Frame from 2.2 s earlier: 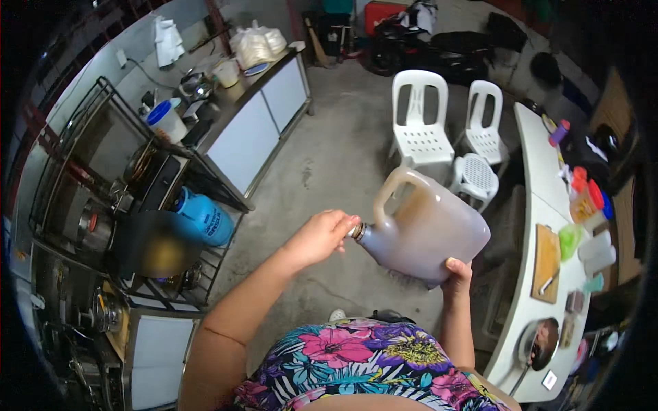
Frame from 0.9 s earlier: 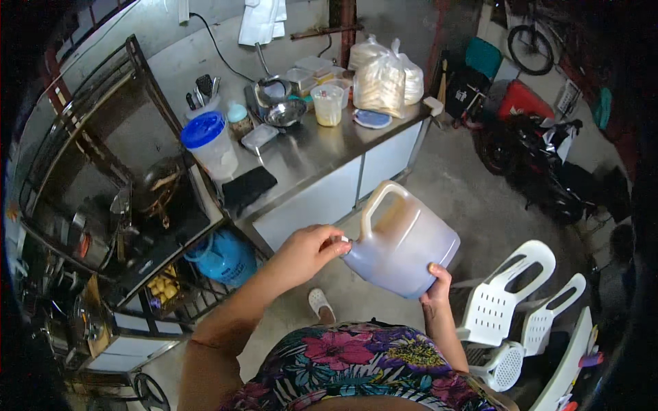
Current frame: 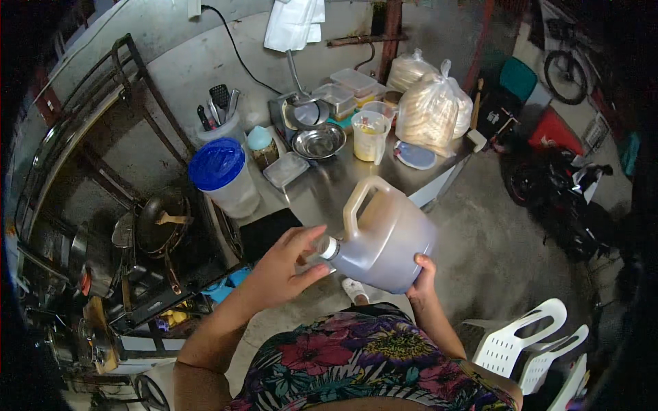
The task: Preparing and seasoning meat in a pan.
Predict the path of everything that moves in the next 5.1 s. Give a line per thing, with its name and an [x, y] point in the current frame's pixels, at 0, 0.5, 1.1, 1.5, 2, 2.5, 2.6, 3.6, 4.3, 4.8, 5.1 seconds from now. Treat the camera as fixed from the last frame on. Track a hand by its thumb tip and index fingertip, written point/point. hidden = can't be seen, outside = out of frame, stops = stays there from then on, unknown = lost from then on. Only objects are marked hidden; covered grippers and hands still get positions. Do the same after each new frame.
large translucent plastic jug: [383, 237] [384, 190] [345, 157] [346, 156] [337, 161] hidden hidden hidden hidden hidden hidden
white jug cap: [328, 248] [349, 191] [320, 169] [326, 154] [322, 148] hidden hidden hidden hidden hidden hidden
left hand: [322, 261]/[326, 237] [345, 211]/[344, 194] [350, 187]/[328, 174] [336, 181]/[319, 157] [314, 234]/[310, 233] outside outside outside outside outside outside
right hand: [415, 258]/[401, 242] [411, 210]/[393, 202] [365, 177]/[353, 179] [350, 185]/[343, 189] [332, 242]/[332, 248] [289, 397]/[294, 403] outside outside outside outside outside

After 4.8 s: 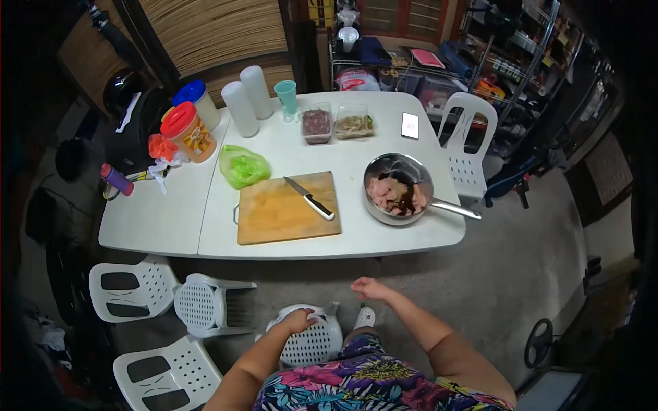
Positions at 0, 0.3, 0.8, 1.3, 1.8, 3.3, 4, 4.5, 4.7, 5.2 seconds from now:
translucent plastic storage bin: [328, 257] [328, 257] [328, 257] [328, 257] [328, 257] [322, 276] [315, 297] stops
clear plastic bin lid: [326, 245] [326, 245] [326, 245] [326, 245] [326, 245] [322, 270] [321, 276] [317, 276] stops
left hand: [317, 321]/[313, 312] [298, 317]/[293, 308] [294, 338]/[291, 330] [304, 322]/[303, 320] [267, 307]/[265, 299] [289, 294]/[279, 286] [275, 287]/[285, 286] [271, 284]/[277, 281] [268, 284]/[272, 280] [273, 285]/[278, 285]
right hand: [350, 288]/[351, 288] [323, 316]/[327, 310] [321, 340]/[319, 329] [330, 335]/[335, 335] [323, 293]/[324, 291] [343, 286]/[343, 289] [347, 285]/[347, 288] [358, 277]/[355, 278] stops

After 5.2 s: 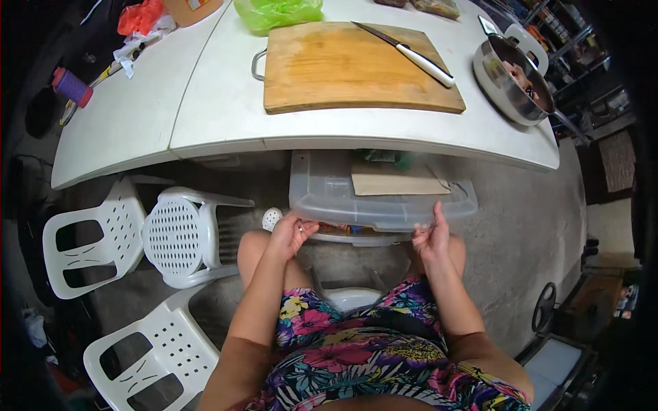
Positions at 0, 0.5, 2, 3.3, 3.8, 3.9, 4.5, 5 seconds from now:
clear plastic bin lid: [380, 195] [382, 194] [381, 209] [383, 215] [383, 200] [382, 198] [370, 194] [414, 245]
red seasoning sachet: hidden hidden hidden hidden hidden hidden [328, 256] [365, 259]
left hand: [297, 209]/[307, 210] [305, 216]/[308, 213] [323, 206]/[321, 205] [324, 204]/[322, 203] [325, 208]/[324, 205] [327, 210]/[327, 207] [318, 248]/[326, 234] [353, 235]/[357, 230]
right hand: [439, 202]/[425, 203] [443, 201]/[427, 202] [445, 212]/[427, 216] [448, 213]/[428, 215] [435, 216]/[416, 221] [432, 215]/[414, 220] [399, 223]/[388, 228] [366, 282]/[383, 244]

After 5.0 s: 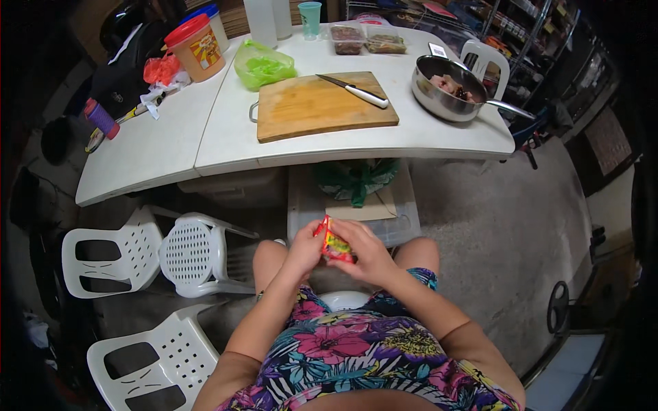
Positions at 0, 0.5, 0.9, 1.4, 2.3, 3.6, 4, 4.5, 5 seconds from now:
red seasoning sachet: [336, 244] [371, 214] [396, 200] [381, 265] [369, 266] [382, 249] [380, 249] [375, 261] [376, 256]
red seasoning sachet: [328, 238] [341, 249] [321, 246] [333, 274] [329, 275] [328, 273] [324, 271] [321, 270] [326, 252]
left hand: [327, 228]/[332, 227] [344, 232]/[343, 235] [306, 214]/[315, 230] [325, 256]/[327, 262] [319, 272]/[322, 269] [322, 264]/[321, 265] [316, 262]/[319, 263] [311, 264]/[315, 262] [320, 250]/[320, 243]
right hand: [337, 259]/[342, 222] [372, 209]/[366, 207] [409, 191]/[402, 189] [364, 250]/[363, 249] [374, 239]/[366, 252] [386, 217]/[379, 230] [385, 218]/[377, 230] [379, 231]/[372, 243] [381, 228]/[376, 243]

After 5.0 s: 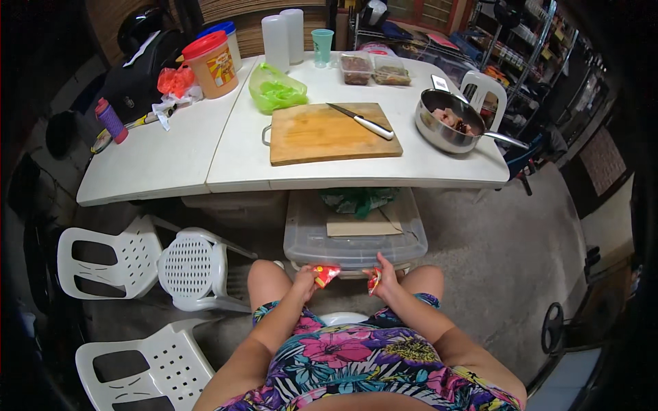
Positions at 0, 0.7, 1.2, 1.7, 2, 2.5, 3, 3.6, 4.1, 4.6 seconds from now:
red seasoning sachet: [374, 279] [361, 265] [345, 249] [352, 248] [355, 255] [389, 251] [357, 269] [351, 265] [351, 271] [355, 282]
red seasoning sachet: [325, 274] [327, 308] [327, 289] [311, 295] [318, 301] [310, 300] [320, 305] [322, 297] [317, 300] [317, 304]
left hand: [319, 272]/[319, 266] [350, 278]/[347, 276] [333, 264]/[337, 252] [321, 249]/[325, 241] [335, 261]/[333, 251] [322, 251]/[333, 257] [347, 263]/[352, 257] [338, 247]/[342, 247] [341, 252]/[350, 250] [349, 262]/[354, 263]
right hand: [380, 253]/[374, 267] [365, 246]/[361, 246] [370, 231]/[372, 232] [368, 252]/[366, 250] [374, 246]/[371, 254] [390, 263]/[410, 266] [362, 265]/[368, 262] [372, 245]/[359, 235] [364, 254]/[366, 254] [358, 263]/[361, 255]

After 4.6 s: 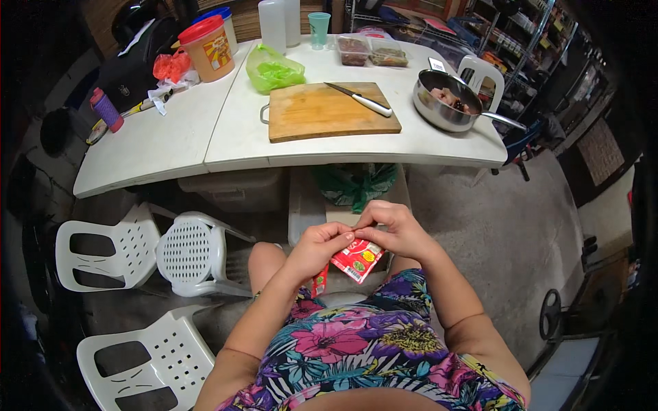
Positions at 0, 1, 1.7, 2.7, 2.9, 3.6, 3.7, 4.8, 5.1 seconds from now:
red seasoning sachet: [358, 257] [376, 243] [363, 215] [465, 85] [463, 82] [456, 83] [460, 85] stops
red seasoning sachet: [319, 281] [335, 282] [348, 264] [286, 283] [288, 280] stops
left hand: [351, 237]/[355, 238] [370, 235]/[373, 232] [364, 211]/[363, 206] [284, 250]/[281, 251] [286, 248]/[283, 249] stops
right hand: [360, 236]/[363, 229] [436, 195]/[428, 199] [370, 231]/[374, 232] [471, 86]/[476, 91] [468, 81]/[474, 85] [464, 84]/[467, 81] [466, 83]/[468, 78] [460, 87]/[467, 83] [460, 85]/[467, 83]

